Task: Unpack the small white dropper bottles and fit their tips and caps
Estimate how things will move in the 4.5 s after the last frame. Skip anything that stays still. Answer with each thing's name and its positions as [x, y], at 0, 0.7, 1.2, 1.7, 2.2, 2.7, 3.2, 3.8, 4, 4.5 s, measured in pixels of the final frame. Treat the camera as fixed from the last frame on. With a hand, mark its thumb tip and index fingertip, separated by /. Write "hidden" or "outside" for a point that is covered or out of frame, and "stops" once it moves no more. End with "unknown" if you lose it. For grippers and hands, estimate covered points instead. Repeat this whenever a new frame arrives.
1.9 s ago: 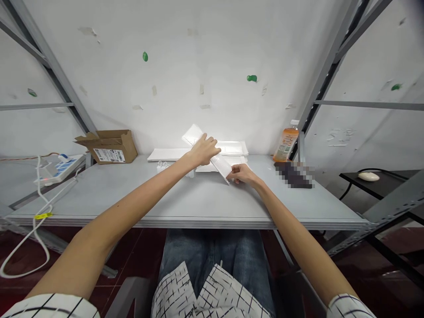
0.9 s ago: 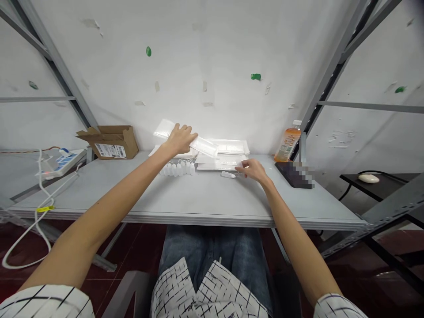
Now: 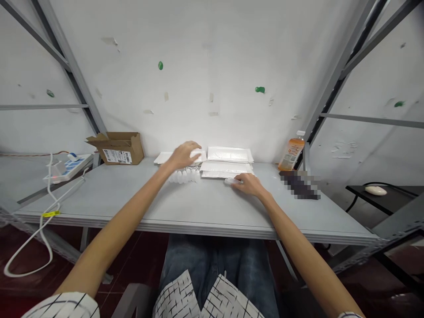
small white dropper bottle: [229, 182] [225, 191] [192, 184] [181, 187] [161, 182] stops
small white dropper bottle: [236, 181] [234, 182] [221, 186] [193, 188] [167, 181] stops
left hand: [200, 153]/[202, 149] [224, 194]/[224, 191] [192, 188]/[191, 186] [184, 191]/[181, 190] [164, 187]/[160, 185] [164, 186]/[160, 186] [165, 188]/[163, 184] [165, 186]/[162, 186] [166, 186]/[163, 185] [158, 176]/[153, 172]
right hand: [233, 184]/[240, 187] [230, 186]/[236, 185] [222, 186]/[225, 185] [192, 193]/[192, 189] [170, 188]/[170, 183] [165, 185]/[165, 178] [166, 181]/[166, 178] [168, 181]/[167, 174] [167, 181]/[168, 173] [169, 172]/[176, 164]

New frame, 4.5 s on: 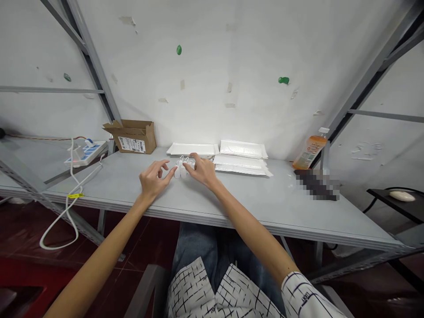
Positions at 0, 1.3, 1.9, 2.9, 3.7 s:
long white pouch: [240, 163] [243, 162] [245, 141] [234, 141] [246, 142]
left hand: [174, 167]/[169, 162] [236, 171]/[236, 172] [245, 156]/[250, 139] [237, 149]/[241, 144] [251, 155]/[257, 145]
right hand: [185, 163]/[190, 156] [263, 164]/[257, 161] [264, 155]/[260, 153] [273, 151]/[265, 153] [264, 161]/[265, 164]

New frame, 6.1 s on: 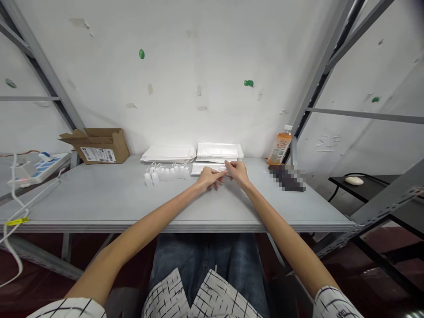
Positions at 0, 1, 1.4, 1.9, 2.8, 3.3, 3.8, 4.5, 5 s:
small white dropper bottle: hidden [184, 176] [166, 180] [165, 180] [162, 180] stops
small white dropper bottle: hidden [215, 177] [185, 178] [174, 178] [168, 179] stops
left hand: [229, 171]/[223, 180] [183, 179]/[183, 175] [167, 185]/[166, 180] [164, 187]/[161, 186] [160, 186]/[159, 190] [170, 177]/[167, 187] [218, 169]/[213, 174] [224, 180]/[221, 168] [226, 181]/[222, 171]
right hand: [224, 161]/[229, 171] [213, 182]/[212, 177] [183, 185]/[186, 181] [172, 186]/[172, 179] [165, 186]/[170, 184] [174, 182]/[180, 182] [236, 166]/[238, 169] [246, 169]/[246, 172] [247, 174]/[244, 177]

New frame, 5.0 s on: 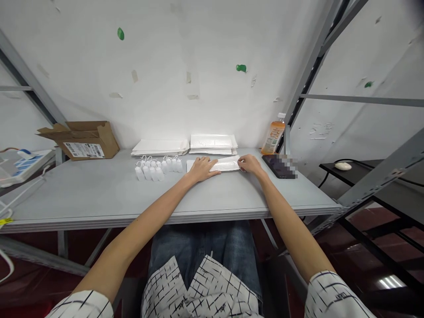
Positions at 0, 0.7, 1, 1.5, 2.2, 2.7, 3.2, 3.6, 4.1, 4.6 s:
long white pouch: [214, 164] [215, 149] [215, 146] [211, 141] [191, 136] [166, 135] [160, 146] stops
small white dropper bottle: hidden hidden hidden [230, 177] [230, 177] [230, 177] [230, 177] [230, 177] [226, 174] [212, 165]
small white dropper bottle: hidden hidden hidden hidden [223, 160] [225, 161] [226, 161] [227, 161] [232, 161] [222, 169]
left hand: [220, 172]/[216, 162] [220, 159]/[217, 150] [218, 157]/[214, 149] [215, 153]/[211, 144] [200, 146]/[194, 139] [171, 139]/[168, 130] [173, 149]/[168, 148] [202, 147]/[207, 144] [219, 176]/[226, 177] [217, 166]/[218, 162]
right hand: [241, 164]/[238, 167] [239, 161]/[239, 162] [237, 159]/[236, 163] [233, 160]/[234, 164] [229, 166]/[230, 165] [230, 164]/[229, 167] [228, 164]/[230, 169] [232, 166]/[234, 168] [238, 156]/[235, 157] [226, 159]/[226, 160]

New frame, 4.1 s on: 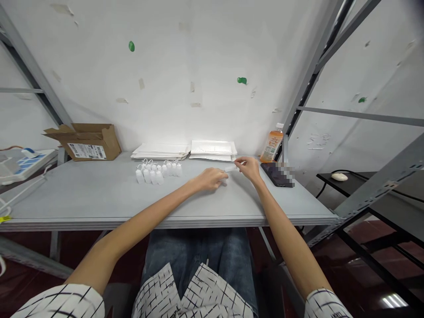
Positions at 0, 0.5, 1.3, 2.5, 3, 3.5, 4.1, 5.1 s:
small white dropper bottle: [224, 180] [211, 171] [210, 173] [216, 173] [215, 173] [214, 172] [213, 173] [180, 177]
small white dropper bottle: [231, 168] [221, 176] [222, 174] [221, 176] [221, 175] [222, 172] [220, 172] [191, 176]
left hand: [218, 182]/[225, 183] [216, 172]/[217, 168] [209, 176]/[208, 172] [218, 180]/[218, 173] [220, 180]/[217, 172] [221, 180]/[216, 174] [218, 181]/[219, 174] [157, 140]/[160, 136]
right hand: [237, 163]/[234, 164] [225, 166]/[225, 167] [225, 168]/[228, 168] [221, 168]/[221, 166] [220, 170]/[220, 168] [215, 176]/[218, 174] [213, 177]/[218, 177] [181, 179]/[187, 178]

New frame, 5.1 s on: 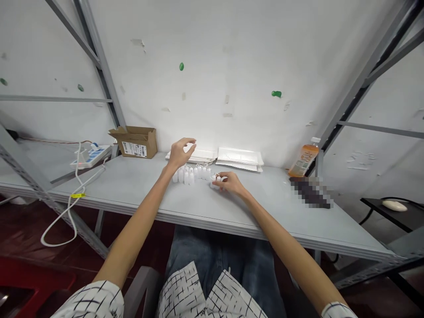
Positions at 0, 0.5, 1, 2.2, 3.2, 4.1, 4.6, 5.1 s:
long white pouch: [240, 156] [240, 156] [240, 156] [240, 156] [239, 154] [241, 164] [241, 172] [239, 176]
small white dropper bottle: [212, 180] [198, 178] [199, 179] hidden [197, 179] stops
small white dropper bottle: [218, 180] [204, 178] [204, 178] hidden [202, 178] stops
left hand: [195, 144]/[197, 141] [166, 153]/[168, 150] [171, 160]/[173, 160] [217, 155]/[218, 158] [235, 178]/[233, 182] [234, 175]/[234, 178] [242, 179]/[239, 171] [249, 186]/[243, 173]
right hand: [212, 182]/[216, 182] [197, 180]/[203, 181] [198, 180]/[200, 178] [239, 174]/[241, 182] [251, 167]/[248, 154] [257, 171]/[252, 169] [249, 174]/[247, 175] [263, 167]/[261, 172]

